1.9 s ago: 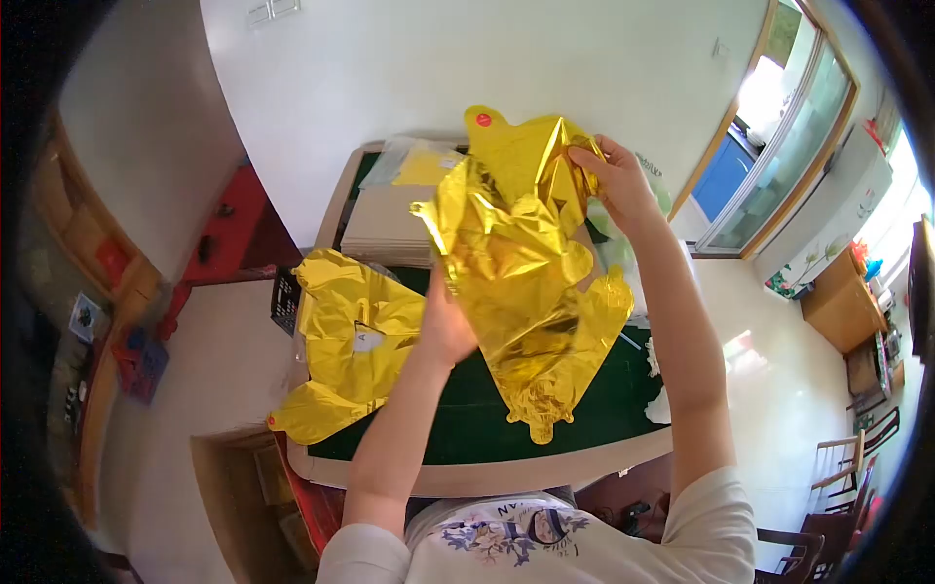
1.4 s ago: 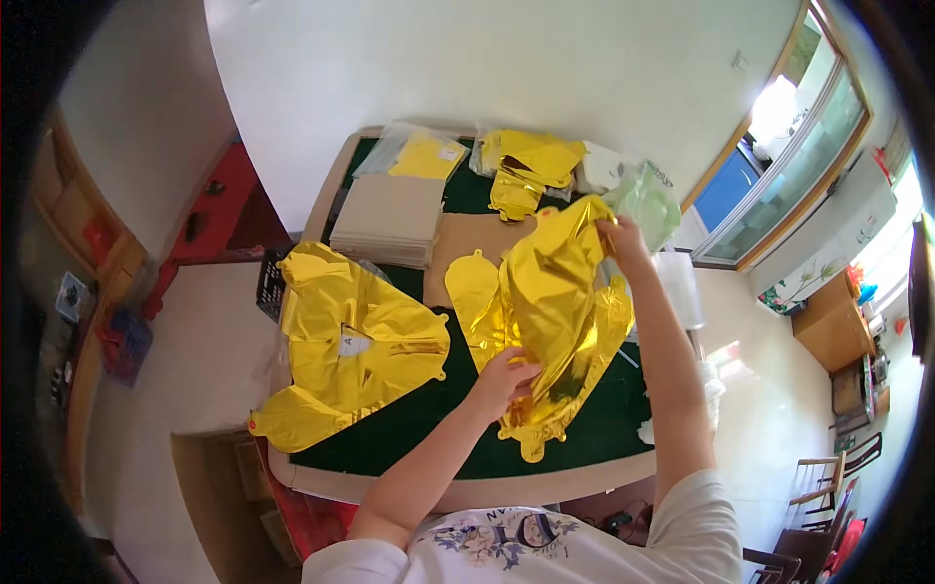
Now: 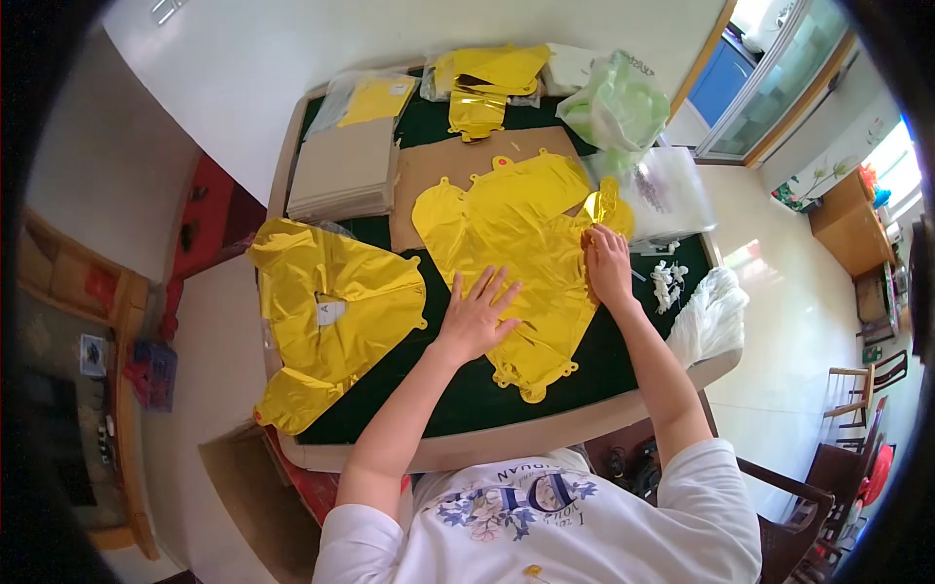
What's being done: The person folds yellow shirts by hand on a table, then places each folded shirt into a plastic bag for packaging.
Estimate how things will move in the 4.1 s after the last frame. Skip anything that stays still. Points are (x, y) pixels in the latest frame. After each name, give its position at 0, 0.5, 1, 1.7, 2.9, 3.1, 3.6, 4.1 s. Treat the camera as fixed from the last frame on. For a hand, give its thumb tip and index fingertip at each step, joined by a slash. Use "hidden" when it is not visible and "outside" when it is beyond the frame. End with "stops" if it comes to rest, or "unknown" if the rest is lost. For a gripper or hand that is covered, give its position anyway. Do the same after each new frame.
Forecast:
gold foil balloon: (529, 260) (530, 258) (532, 254) (538, 235) stops
bundle of folded gold foil balloons: (375, 98) (375, 98) (375, 98) (376, 96) (387, 263) (435, 351) (450, 427) (418, 427)
clear plastic bag: (361, 98) (361, 98) (361, 98) (361, 99) (424, 245) (459, 321) (460, 405) (433, 399)
left hand: (515, 323)/(517, 282) (544, 364)/(554, 324) (530, 341)/(537, 296) (396, 110)/(387, 111) (337, 319)/(338, 299) (394, 399)/(393, 375) (380, 427)/(390, 415) (327, 427)/(335, 415)
right hand: (590, 245)/(591, 230) (590, 245)/(592, 231) (594, 248)/(597, 228) (615, 246)/(620, 226) (563, 276)/(551, 243) (519, 340)/(492, 308) (498, 399)/(487, 383) (484, 457)/(512, 425)

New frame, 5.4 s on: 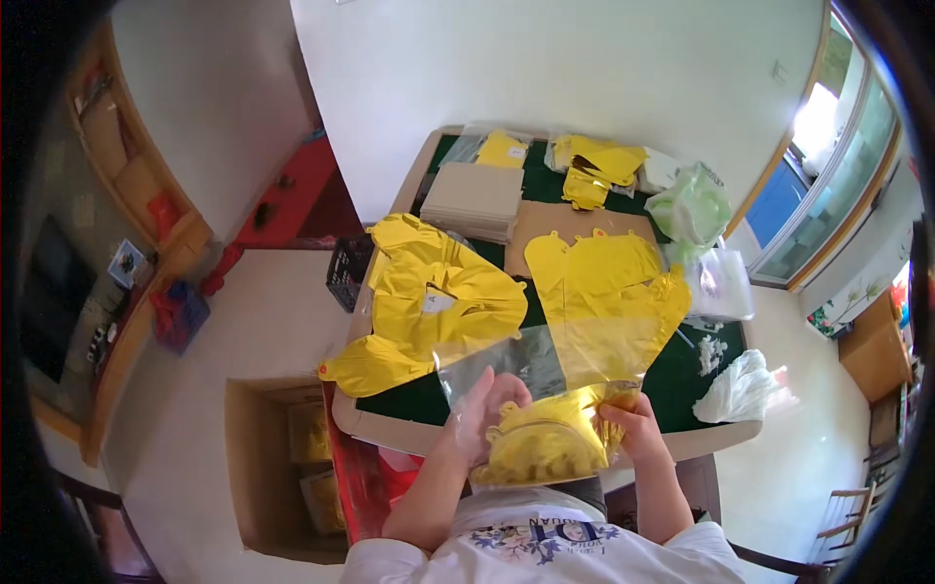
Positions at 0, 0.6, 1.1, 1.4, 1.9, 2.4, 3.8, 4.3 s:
bundle of folded gold foil balloons: (548, 438) (560, 451) (565, 459) (614, 433) (609, 442) (595, 450) (640, 418) (636, 407)
clear plastic bag: (541, 401) (544, 422) (553, 434) (603, 399) (591, 401) (581, 411) (602, 392) (617, 386)
left hand: (487, 369)/(521, 395) (513, 405)/(514, 429) (513, 405)/(509, 444) (435, 379)/(443, 415) (545, 381)/(572, 383) (533, 388)/(541, 412) (471, 386)/(483, 401) (524, 391)/(538, 394)
right hand: (600, 410)/(595, 396) (602, 421)/(593, 407) (602, 427)/(592, 414) (654, 395)/(646, 392) (664, 386)/(653, 378) (647, 399)/(634, 390) (705, 376)/(699, 364) (701, 369)/(696, 361)

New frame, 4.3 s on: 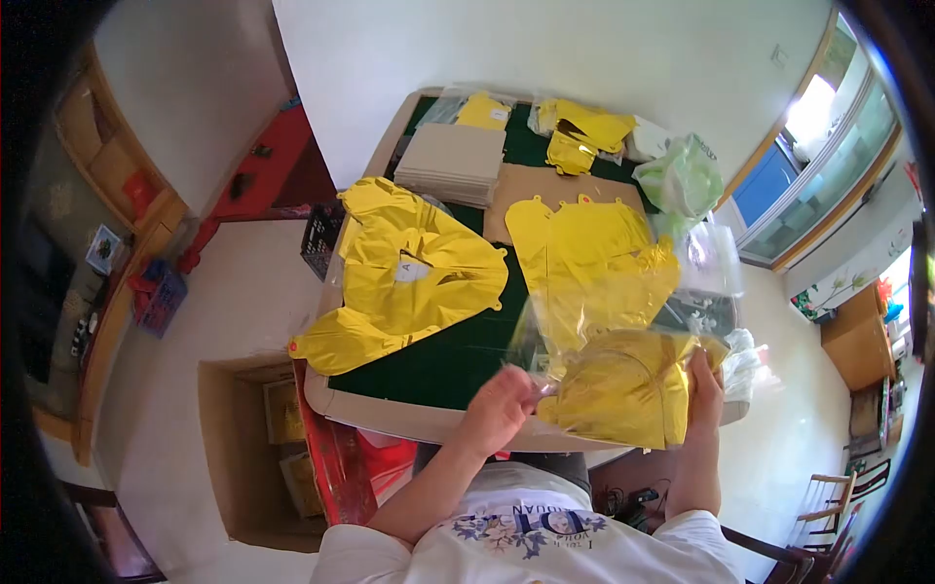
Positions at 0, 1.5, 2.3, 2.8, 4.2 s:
bundle of folded gold foil balloons: (625, 387) (494, 347) (463, 351) stops
clear plastic bag: (606, 365) (495, 332) (576, 286) (547, 321) (495, 358)
left hand: (505, 369)/(520, 372) (458, 388)/(451, 374) (436, 376)/(417, 347) (428, 377)/(422, 371) (498, 368)/(518, 343)
right hand: (696, 350)/(691, 342) (545, 291)/(535, 293) (706, 257)/(689, 260) (654, 328)/(641, 312) (494, 342)/(487, 331)

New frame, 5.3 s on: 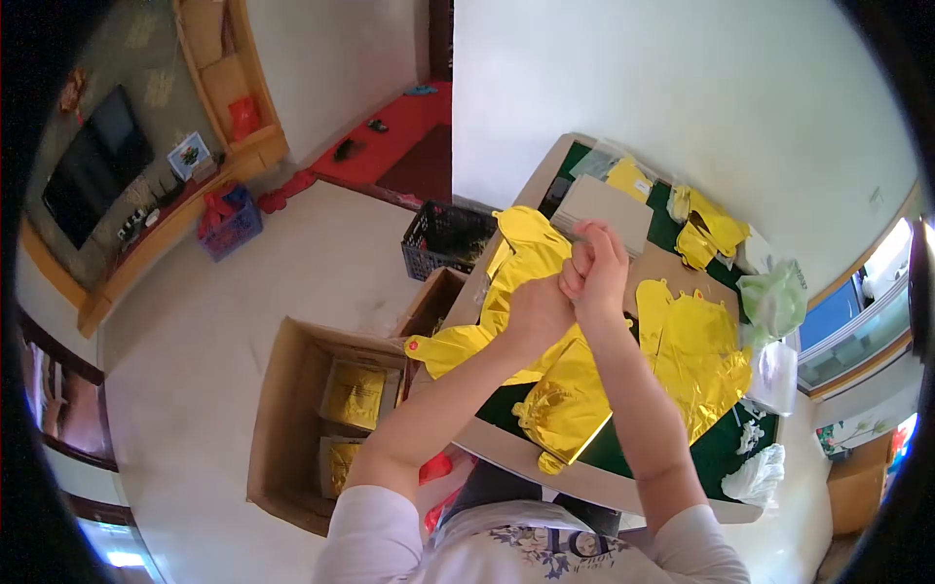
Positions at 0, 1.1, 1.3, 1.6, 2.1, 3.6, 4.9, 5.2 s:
bundle of folded gold foil balloons: (567, 406) (570, 403) (569, 403) (569, 405) (561, 404) (579, 419) (709, 392) (721, 376)
left hand: (572, 305)/(567, 287) (495, 243)/(490, 235) (550, 328)/(538, 329) (555, 377)/(535, 374) (559, 365)/(549, 368) (561, 367)/(564, 362) (647, 443)/(655, 428) (657, 429)/(658, 423)
right hand: (589, 229)/(580, 229) (620, 411)/(618, 402) (619, 414)/(621, 403) (622, 395)/(624, 372) (617, 395)/(614, 371) (613, 435)/(612, 406) (734, 429)/(718, 405) (737, 398)/(730, 386)

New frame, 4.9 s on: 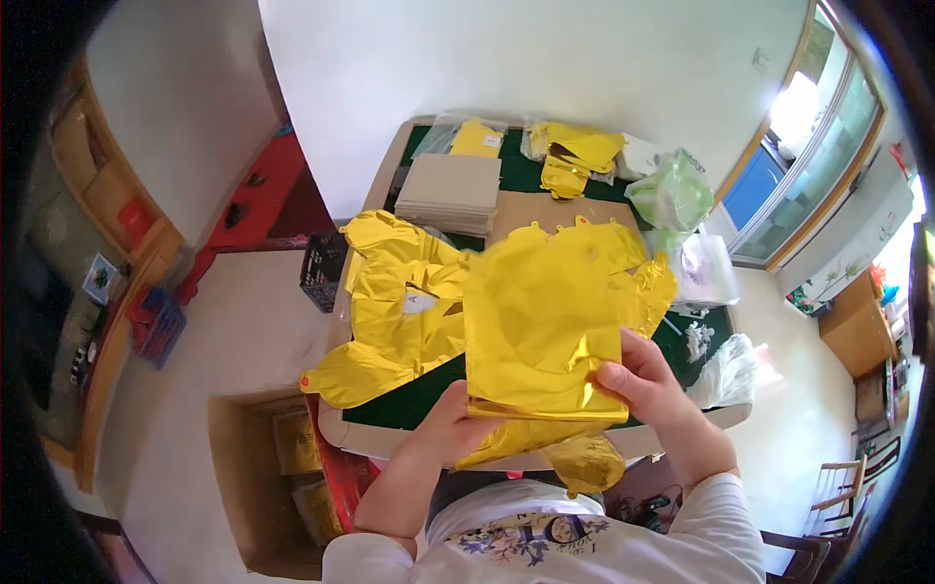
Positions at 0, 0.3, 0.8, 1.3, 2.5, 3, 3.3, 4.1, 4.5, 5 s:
bundle of folded gold foil balloons: (544, 336) (557, 315) (552, 306) (561, 250) (490, 139) (499, 141) stops
gold foil balloon: hidden hidden hidden hidden hidden (495, 116) (502, 97) (579, 80) (575, 219) (603, 3)
left hand: (517, 408)/(526, 387) (526, 389)/(535, 379) (506, 385)/(509, 371) (491, 347)/(491, 290) (504, 346)/(504, 327) (505, 346)/(505, 329) (506, 347)/(507, 331) (500, 336)/(499, 329) (496, 330)/(494, 329) (488, 328)/(490, 327)
right hand: (606, 366)/(577, 344) (607, 325)/(594, 314) (607, 286)/(586, 265) (623, 160)/(617, 156) (504, 164)/(507, 162) (514, 117)/(518, 123) (523, 72)/(527, 74) (634, 89)/(636, 76) (639, 258)/(642, 251) outside

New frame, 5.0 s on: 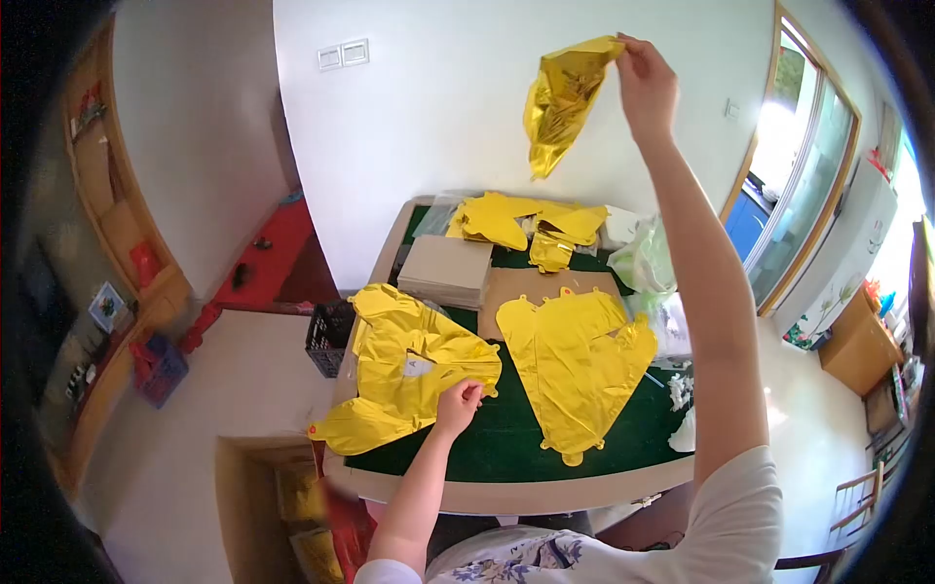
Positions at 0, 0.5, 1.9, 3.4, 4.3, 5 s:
gold foil balloon: (562, 102) (629, 273) (584, 375) (570, 361) stops
left hand: (480, 389)/(481, 388) (494, 387)/(493, 386) (572, 377)/(570, 355) (542, 347)/(524, 324) (560, 377)/(557, 351) (543, 382)/(537, 366)
right hand: (620, 59)/(619, 47) (628, 355)/(630, 350) (622, 388)/(622, 376) stops

